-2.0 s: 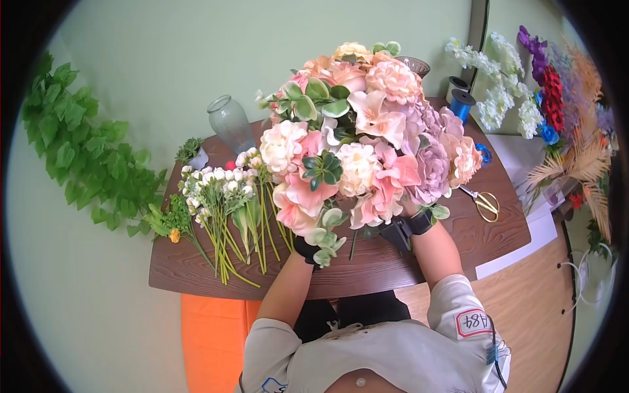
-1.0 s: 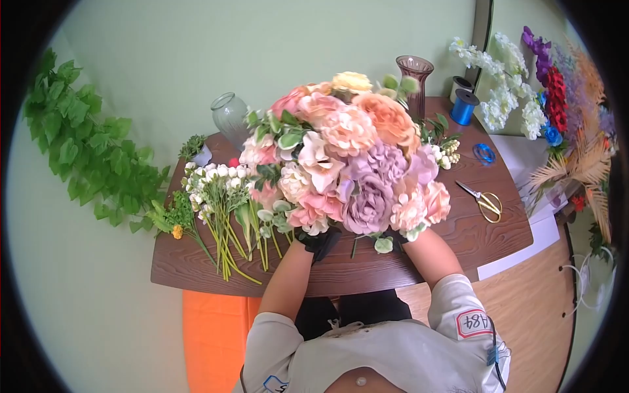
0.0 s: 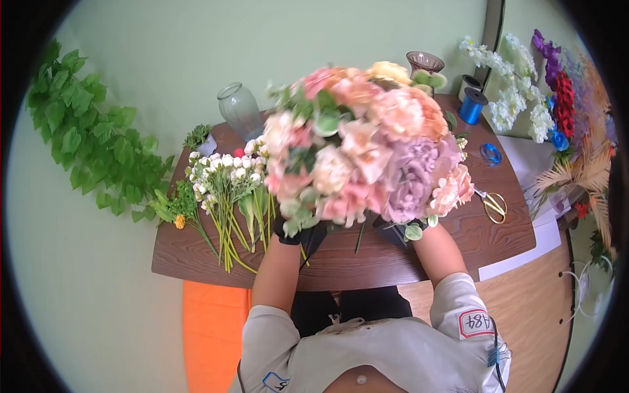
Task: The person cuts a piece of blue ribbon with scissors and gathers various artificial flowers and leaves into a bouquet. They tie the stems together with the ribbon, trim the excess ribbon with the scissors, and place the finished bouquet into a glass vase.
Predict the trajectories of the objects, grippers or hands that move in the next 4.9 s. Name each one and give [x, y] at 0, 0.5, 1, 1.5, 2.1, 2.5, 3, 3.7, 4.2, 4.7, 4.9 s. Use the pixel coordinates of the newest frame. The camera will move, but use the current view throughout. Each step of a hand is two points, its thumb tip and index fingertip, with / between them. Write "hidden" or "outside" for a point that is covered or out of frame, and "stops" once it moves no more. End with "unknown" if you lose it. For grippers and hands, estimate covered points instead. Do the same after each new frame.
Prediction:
pink, peach and lilac flower bouquet: [366, 152] [356, 153] [346, 136] [326, 136] [349, 167] [355, 179] [358, 172] [297, 106] [274, 108] [274, 112] [278, 115]
left hand: [328, 180]/[323, 165] [326, 184]/[322, 168] [322, 175]/[318, 157] [309, 172]/[303, 153] [321, 175]/[316, 154] [324, 175]/[321, 154] [321, 175]/[319, 153] [303, 163]/[305, 141] [288, 156]/[293, 137] [292, 169]/[293, 147] [291, 175]/[289, 152]
right hand: [364, 172]/[358, 163] [354, 180]/[347, 169] [346, 176]/[337, 164] [347, 198]/[344, 174] [354, 198]/[349, 177] [355, 194]/[350, 175] [360, 189]/[356, 173] [312, 177]/[309, 170] [312, 166]/[315, 149] [312, 178]/[314, 161] [312, 180]/[314, 161]

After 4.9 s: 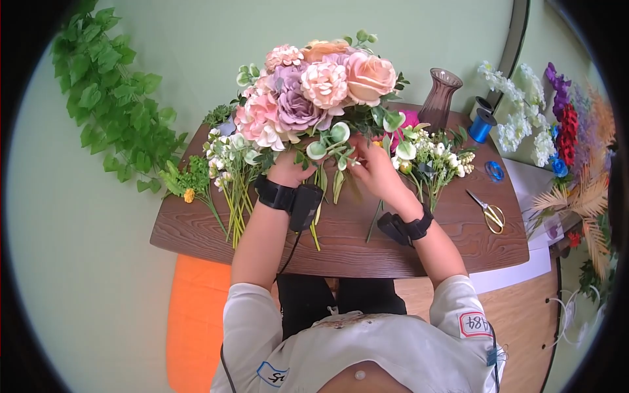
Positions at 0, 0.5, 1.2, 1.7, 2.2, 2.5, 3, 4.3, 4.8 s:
pink, peach and lilac flower bouquet: [319, 100] [322, 102] [335, 95] [334, 121] [340, 123] [364, 130] [370, 122] [359, 158] [360, 152]
left hand: [319, 159]/[321, 137] [311, 143]/[317, 133] [304, 137]/[312, 128] [317, 137]/[331, 130] [335, 158]/[341, 144] [355, 167]/[356, 149] [367, 168]/[367, 150] [344, 184]/[350, 172] [347, 174]/[348, 159]
right hand: [344, 162]/[348, 145] [349, 160]/[348, 147] [369, 150]/[372, 138] [358, 176]/[356, 164] [346, 184]/[346, 163] [353, 182]/[353, 166] [334, 166]/[339, 148] [361, 164]/[367, 149] [357, 160]/[363, 145]

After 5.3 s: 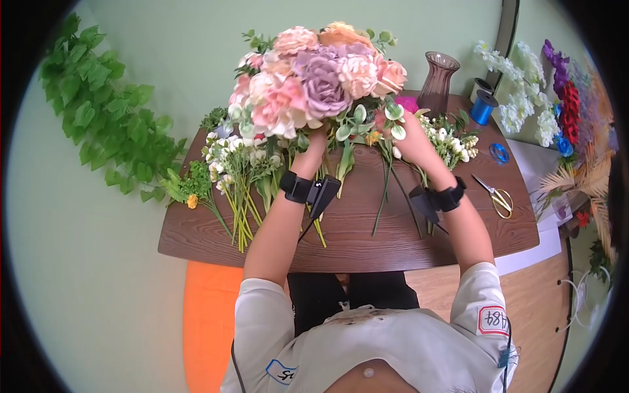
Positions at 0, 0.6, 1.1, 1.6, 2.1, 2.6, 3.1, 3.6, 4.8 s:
pink, peach and lilac flower bouquet: [317, 86] [327, 84] [346, 87] [340, 93] [342, 96] [340, 94] [334, 90] stops
piece of blue ribbon: [499, 153] [499, 153] [499, 153] [498, 149] [497, 147] [495, 145] [492, 112] [493, 82] [352, 109]
left hand: [329, 124]/[325, 115] [339, 126]/[341, 118] [355, 138]/[365, 128] [352, 143]/[355, 135] [349, 147]/[357, 131] [346, 147]/[352, 132] [342, 145]/[347, 130] [340, 132]/[345, 120] [347, 116]/[360, 115]
right hand: [378, 129]/[378, 113] [427, 127]/[424, 120] [502, 144]/[503, 140] [500, 153]/[504, 150] [500, 144]/[504, 145] [498, 143]/[501, 146] [505, 103]/[504, 100] [502, 80]/[499, 72] [379, 118]/[379, 114]

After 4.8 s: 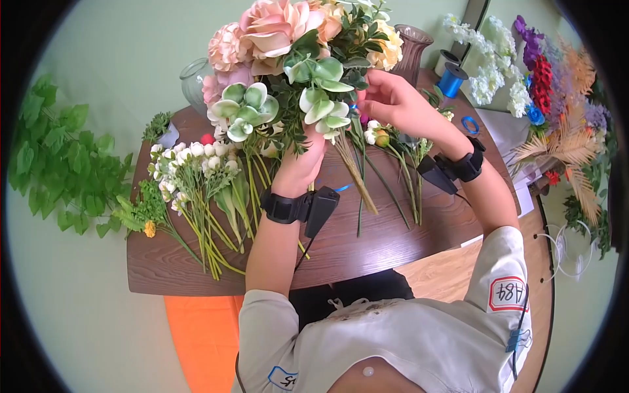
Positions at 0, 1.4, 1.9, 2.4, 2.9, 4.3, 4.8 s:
pink, peach and lilac flower bouquet: [295, 74] [298, 90] [299, 88] [334, 90] [326, 91] [332, 95] [336, 95]
piece of blue ribbon: [352, 108] hidden [350, 133] [363, 153] [356, 169] [359, 155] [362, 160]
left hand: [320, 107]/[335, 104] [333, 111]/[333, 108] [343, 113]/[345, 118] [362, 136]/[361, 141] [352, 134]/[352, 137] [359, 140]/[360, 141] [366, 142]/[367, 147]
right hand: [364, 108]/[364, 103] [343, 166]/[343, 160] [354, 168]/[354, 163] [382, 141]/[371, 135] [383, 136]/[376, 126] [380, 148]/[377, 134] [372, 146]/[379, 126]

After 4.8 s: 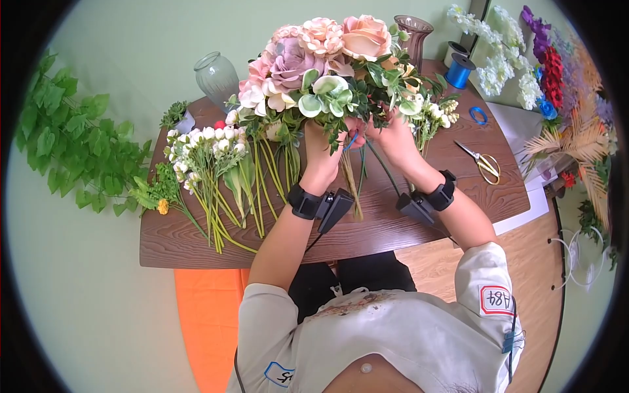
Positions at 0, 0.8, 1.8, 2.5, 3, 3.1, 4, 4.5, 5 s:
pink, peach and lilac flower bouquet: [324, 79] [336, 84] [336, 85] [324, 82] [322, 83] [322, 85] [334, 86] [341, 88] [329, 82]
left hand: [353, 120]/[355, 125] [352, 120]/[350, 119] [351, 125]/[352, 121] [352, 123]/[355, 118] [351, 127]/[355, 120] [355, 128]/[358, 120] [357, 129]/[364, 124] [359, 128]/[362, 117] [356, 118]/[352, 111]
right hand: [361, 125]/[368, 106] [368, 128]/[366, 114] [370, 124]/[370, 112] [369, 120]/[361, 123] [369, 123]/[364, 119] [371, 122]/[366, 120] [374, 112]/[370, 117] [380, 112]/[373, 106] [371, 129]/[370, 130]

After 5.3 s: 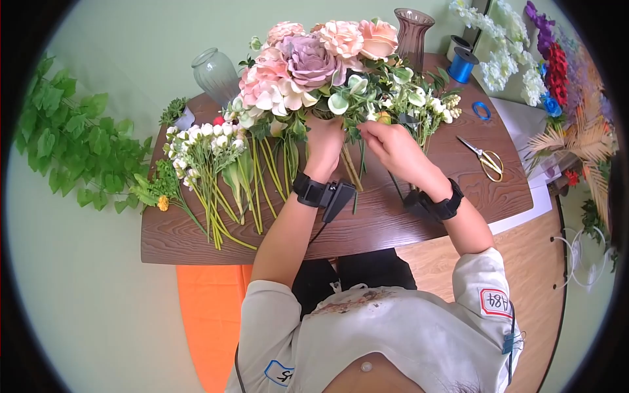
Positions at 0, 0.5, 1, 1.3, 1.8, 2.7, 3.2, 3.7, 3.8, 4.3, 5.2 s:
pink, peach and lilac flower bouquet: [322, 79] [327, 78] [344, 82] [343, 82] [339, 83] [355, 87] [334, 79] [345, 82] [347, 81] [340, 81] [324, 82]
piece of blue ribbon: [357, 131] [364, 141] [368, 139] [372, 133] hidden hidden hidden hidden hidden [370, 151] [356, 143]
left hand: [339, 114]/[341, 111] [342, 125]/[344, 126] [369, 126]/[366, 114] [359, 129]/[357, 118] [359, 131]/[365, 127] [366, 135]/[369, 132] [349, 126]/[346, 119] [352, 137]/[348, 126] [355, 139]/[352, 127] [354, 136]/[352, 125] [352, 138]/[352, 132]
right hand: [368, 136]/[362, 129] [377, 143]/[366, 136] [384, 118]/[381, 123] [382, 112]/[379, 117] [388, 105]/[376, 103] [390, 112]/[380, 114] [378, 127]/[370, 133] [378, 144]/[370, 144] [380, 145]/[374, 147] [381, 158]/[374, 157] [394, 135]/[383, 138]

